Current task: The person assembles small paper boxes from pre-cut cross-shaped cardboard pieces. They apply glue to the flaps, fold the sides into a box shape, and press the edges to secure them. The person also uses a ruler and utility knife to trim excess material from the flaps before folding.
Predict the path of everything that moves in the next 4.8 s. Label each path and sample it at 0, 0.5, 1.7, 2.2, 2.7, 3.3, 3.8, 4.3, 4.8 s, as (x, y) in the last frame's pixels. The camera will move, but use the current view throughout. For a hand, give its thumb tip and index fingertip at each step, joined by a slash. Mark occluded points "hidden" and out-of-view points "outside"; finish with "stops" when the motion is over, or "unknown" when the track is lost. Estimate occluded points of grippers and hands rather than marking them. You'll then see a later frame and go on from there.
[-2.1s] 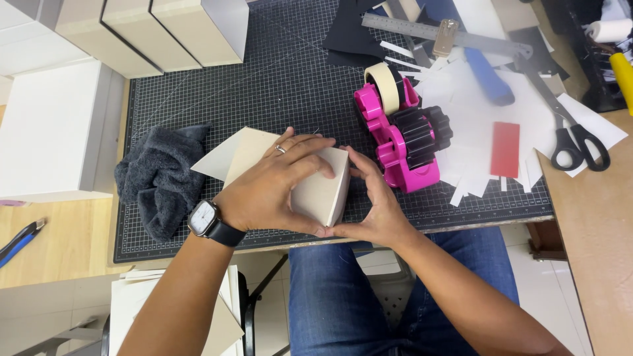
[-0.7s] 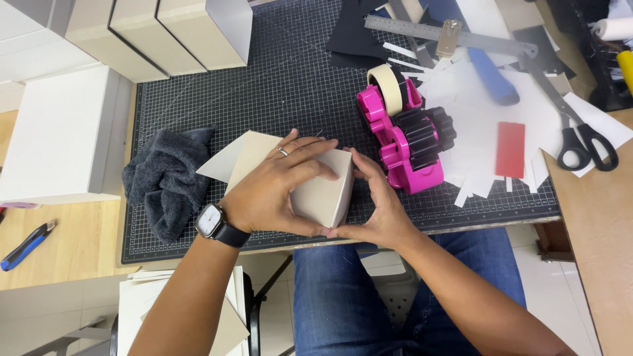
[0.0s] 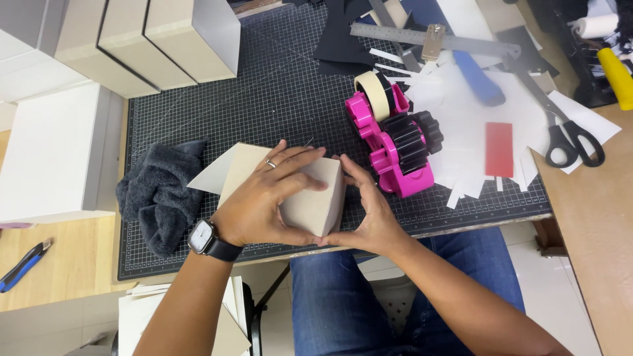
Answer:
cross-shaped cardboard box blank: (282, 188) (283, 187) (284, 189) (282, 188) (278, 191) (284, 185) (223, 200) outside outside
left hand: (318, 243)/(321, 190) (318, 242)/(322, 189) (319, 245)/(322, 191) (316, 241)/(316, 206) (231, 187)/(215, 169) (233, 133)/(209, 102) (106, 134)/(117, 131) outside outside
right hand: (321, 243)/(346, 160) (320, 244)/(345, 162) (320, 245)/(346, 162) (319, 247)/(343, 164) (330, 253)/(339, 166) (333, 258)/(335, 169) (336, 227)/(354, 158) (301, 239)/(294, 219) (310, 234)/(304, 217)

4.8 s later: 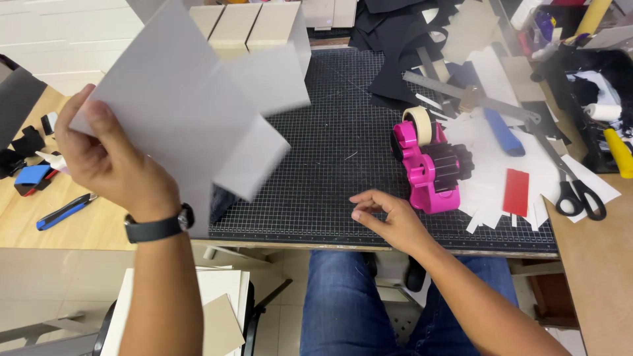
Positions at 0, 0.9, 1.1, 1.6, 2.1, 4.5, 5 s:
cross-shaped cardboard box blank: (183, 119) (309, 205) (308, 209) (308, 213) (304, 211) (293, 184) (293, 184)
dark gray towel: (222, 203) (222, 203) (222, 203) (198, 148) (203, 154) stops
steel ruler with brass stop: (471, 98) (471, 98) (471, 98) (471, 98) (471, 98) (468, 88) (497, 80)
left hand: (94, 112)/(97, 102) (298, 276)/(310, 266) (253, 247)/(257, 234) (219, 177)/(222, 165) (234, 274)/(221, 268) unknown
right hand: (355, 215)/(350, 201) (368, 252)/(366, 252) (363, 259)/(361, 259) (355, 270)/(357, 268) (332, 280)/(348, 284) (490, 103)/(494, 96) (469, 95)/(456, 80)

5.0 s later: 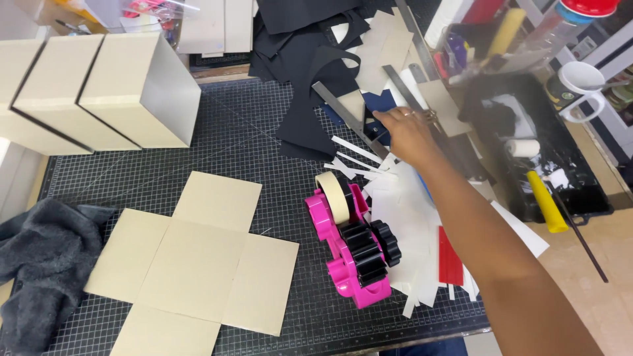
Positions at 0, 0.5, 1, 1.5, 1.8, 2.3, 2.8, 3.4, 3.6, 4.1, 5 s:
cross-shaped cardboard box blank: (193, 269) (196, 268) (187, 280) (180, 288) (182, 288) (172, 297) (172, 297) (172, 297) (172, 297) (182, 285) (177, 301)
combination square with black head: (366, 129) (369, 123) (385, 90) (417, 70) (432, 115) (329, 341) outside outside outside outside outside
black sheet scrap with curved cutout: (307, 119) (307, 119) (309, 113) (323, 128) (301, 164) stops
right hand: (391, 131)/(375, 115) (387, 134)/(381, 125) (409, 113)/(392, 100) (429, 89)/(436, 81) (439, 121)/(445, 129) outside outside outside outside (206, 319)/(189, 297) (205, 348)/(183, 327)

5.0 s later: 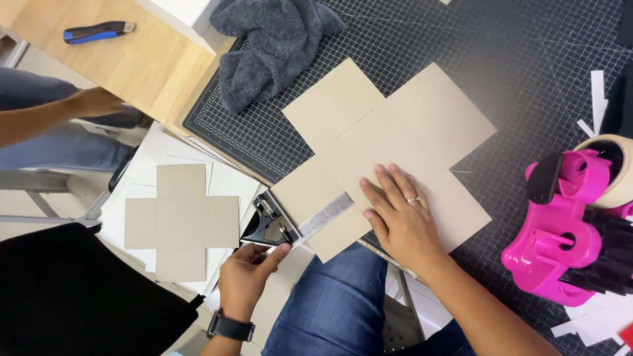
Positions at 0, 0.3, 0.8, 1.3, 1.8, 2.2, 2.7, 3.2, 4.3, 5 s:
cross-shaped cardboard box blank: (386, 158) (386, 158) (385, 157) (384, 158) (383, 159) (381, 159) (382, 161) (374, 164) (374, 164) (370, 181)
combination square with black head: (277, 227) (280, 227) (282, 224) (292, 225) (294, 223) (297, 221) (282, 233) (341, 247) outside outside
left hand: (287, 246)/(274, 264) (287, 245)/(273, 265) (289, 245)/(277, 262) (290, 246)/(282, 260) (290, 246)/(280, 263) (291, 245)/(280, 265) (270, 255)/(267, 267) (308, 273)/(340, 267) (286, 251)/(285, 203) (322, 252)/(338, 243)
right hand: (366, 211)/(362, 181) (366, 211)/(361, 183) (366, 211)/(365, 181) (368, 210)/(368, 188) (369, 208)/(369, 188) (372, 207)/(373, 190) (371, 208)/(377, 183) (380, 354)/(377, 285) outside (469, 310)/(526, 282)

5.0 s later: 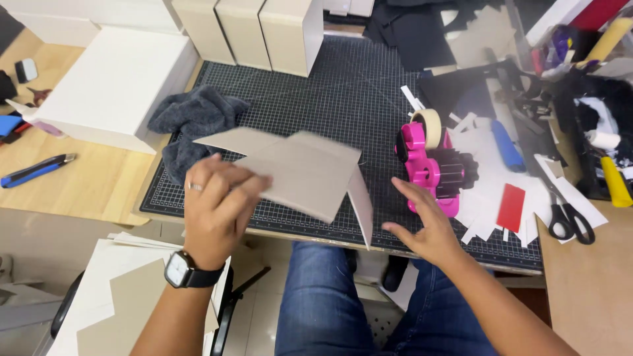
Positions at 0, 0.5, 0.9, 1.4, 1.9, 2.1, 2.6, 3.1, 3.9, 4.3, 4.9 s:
cross-shaped cardboard box blank: (295, 176) (312, 192) (326, 181) (312, 183) (305, 187) (310, 181) (312, 182) (316, 181) stops
left hand: (265, 189)/(271, 178) (297, 122)/(295, 106) (332, 127)/(330, 124) (313, 182)/(314, 184) (333, 204)/(369, 173) (340, 195)/(375, 169) (339, 203)/(383, 171) (366, 223)/(381, 175) (362, 224)/(380, 178) stops
right hand: (386, 226)/(395, 184) (412, 240)/(399, 224) (402, 226)/(390, 236) (363, 234)/(377, 195) (356, 241)/(374, 195) (357, 231)/(388, 170) (361, 228)/(390, 164) stops

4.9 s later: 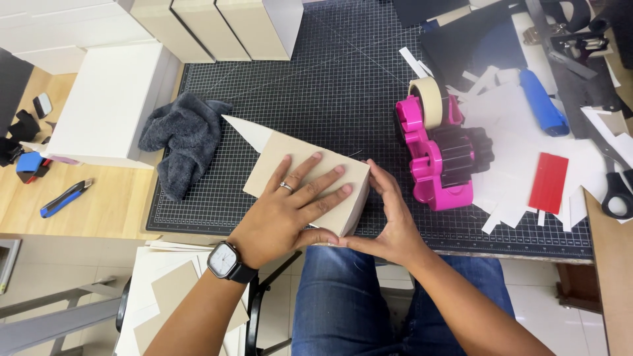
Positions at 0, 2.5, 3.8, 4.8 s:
cross-shaped cardboard box blank: (307, 181) (189, 129) (276, 140) (281, 129)
left hand: (337, 242)/(350, 188) (190, 201)/(206, 163) (354, 172)/(349, 141) (352, 168)/(348, 138)
right hand: (341, 241)/(373, 164) (525, 213)/(538, 195) (583, 90)/(610, 81) (572, 86)/(581, 89)

